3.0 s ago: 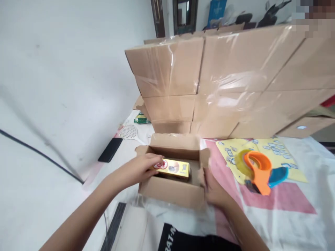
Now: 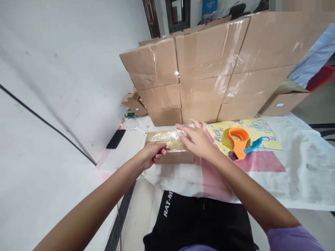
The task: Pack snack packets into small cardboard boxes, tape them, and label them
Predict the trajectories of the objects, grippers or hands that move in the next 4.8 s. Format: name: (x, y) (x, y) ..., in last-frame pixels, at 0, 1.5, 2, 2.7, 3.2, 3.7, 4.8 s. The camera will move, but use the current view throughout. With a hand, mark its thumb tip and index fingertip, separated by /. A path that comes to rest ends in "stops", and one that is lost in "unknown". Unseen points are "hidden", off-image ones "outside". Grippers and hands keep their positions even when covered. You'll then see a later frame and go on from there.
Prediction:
small blue-edged label: hidden hidden (254, 157) (232, 209) (232, 219) (217, 208) (208, 171)
left hand: (168, 143)/(168, 147) (168, 154)/(171, 144) (206, 163)/(207, 153) (224, 207)/(228, 221) (222, 219)/(234, 237) (212, 204)/(215, 216) (207, 169)/(200, 162)
right hand: (177, 136)/(171, 130) (267, 141)/(267, 139) (265, 155)/(267, 155) (239, 219)/(238, 216) (245, 240)/(235, 234) (255, 218)/(252, 227) (243, 151)/(239, 146)

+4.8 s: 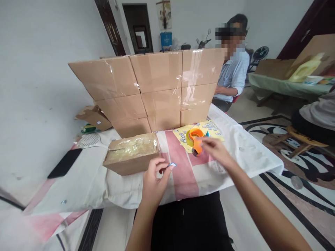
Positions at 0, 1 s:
small blue-edged label: (172, 165) (160, 148)
left hand: (171, 164)/(164, 159) (122, 161)/(104, 155)
right hand: (198, 143)/(196, 140) (160, 148)/(159, 149)

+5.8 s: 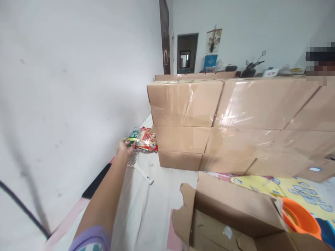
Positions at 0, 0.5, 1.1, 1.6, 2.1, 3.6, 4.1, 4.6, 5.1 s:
small cardboard box: (236, 222) (236, 222) (236, 222) (236, 222) (236, 244) outside outside (256, 246) (259, 249)
green and white snack bag: (133, 138) (131, 138) (107, 174) hidden hidden (239, 240) outside outside hidden
left hand: (127, 135)/(130, 136) (128, 129)/(125, 130) (89, 126)/(97, 126) unknown

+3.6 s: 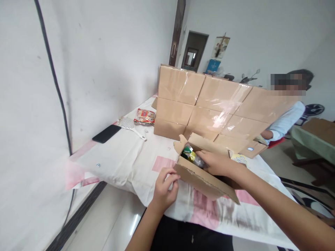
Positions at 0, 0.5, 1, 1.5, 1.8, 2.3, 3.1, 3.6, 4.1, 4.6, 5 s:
green and white snack bag: (194, 157) (204, 162) (204, 162) hidden hidden hidden hidden hidden hidden hidden hidden
orange and blue tape dispenser: (229, 169) (229, 169) (229, 169) (229, 169) (229, 169) (228, 169) (233, 169) (264, 182) (260, 193) (273, 203) (281, 211)
small blue-edged label: hidden hidden hidden hidden hidden hidden hidden hidden (266, 185) (260, 190) (246, 172)
left hand: (174, 180)/(181, 178) (188, 168)/(185, 155) (182, 164)/(184, 155) (181, 155)/(180, 147) (207, 166)/(208, 160) (217, 180)/(208, 158) (215, 185)/(207, 161) (214, 184)/(207, 161) (212, 185)/(207, 163) (270, 191)/(269, 196) (261, 175)/(251, 176)
right hand: (204, 168)/(195, 159) (240, 165)/(240, 163) (219, 169)/(215, 168) (237, 154)/(229, 154) (241, 167)/(226, 166) (227, 166)/(230, 161) (213, 157)/(216, 159) (285, 176)/(278, 170) (273, 191)/(275, 185) (273, 202)/(279, 190) (316, 229)/(297, 204)

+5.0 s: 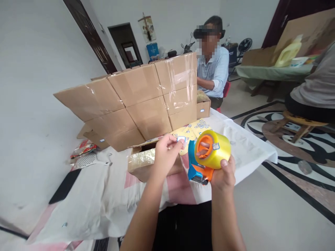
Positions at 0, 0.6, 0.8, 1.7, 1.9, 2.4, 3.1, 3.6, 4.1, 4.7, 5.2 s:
orange and blue tape dispenser: (208, 156) (230, 147) (231, 147) (230, 147) (227, 148) (245, 151) (223, 153) (208, 159) (194, 154) (182, 155) (181, 162)
left hand: (183, 139)/(177, 145) (186, 121)/(186, 119) (185, 117)/(182, 119) (221, 152)/(216, 145) (209, 144)/(209, 151) (190, 120)/(195, 117) (209, 170)/(211, 173) (206, 186)/(207, 187) (193, 200)/(195, 203) (187, 198)/(190, 196) (187, 194)/(188, 197)
right hand: (220, 158)/(214, 144) (237, 155)/(231, 145) (236, 156)/(230, 147) (226, 156)/(218, 145) (224, 154)/(217, 146) (254, 156)/(242, 147) (224, 154)/(211, 148) (224, 150)/(210, 145) (211, 145)/(204, 143) (192, 151)/(194, 147) (190, 157)/(188, 157)

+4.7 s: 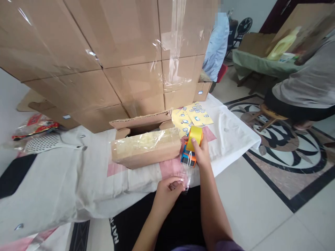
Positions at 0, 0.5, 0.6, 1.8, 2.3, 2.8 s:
orange and blue tape dispenser: (192, 145) (190, 150) (191, 151) (199, 176) stops
left hand: (183, 185)/(185, 182) (185, 182)/(183, 183) (183, 181)/(181, 179) (198, 204)/(188, 215) (186, 200)/(182, 205) (201, 209)/(194, 213)
right hand: (192, 138)/(193, 133) (191, 144)/(186, 144) (193, 143)/(188, 143) (208, 153)/(193, 156) unknown

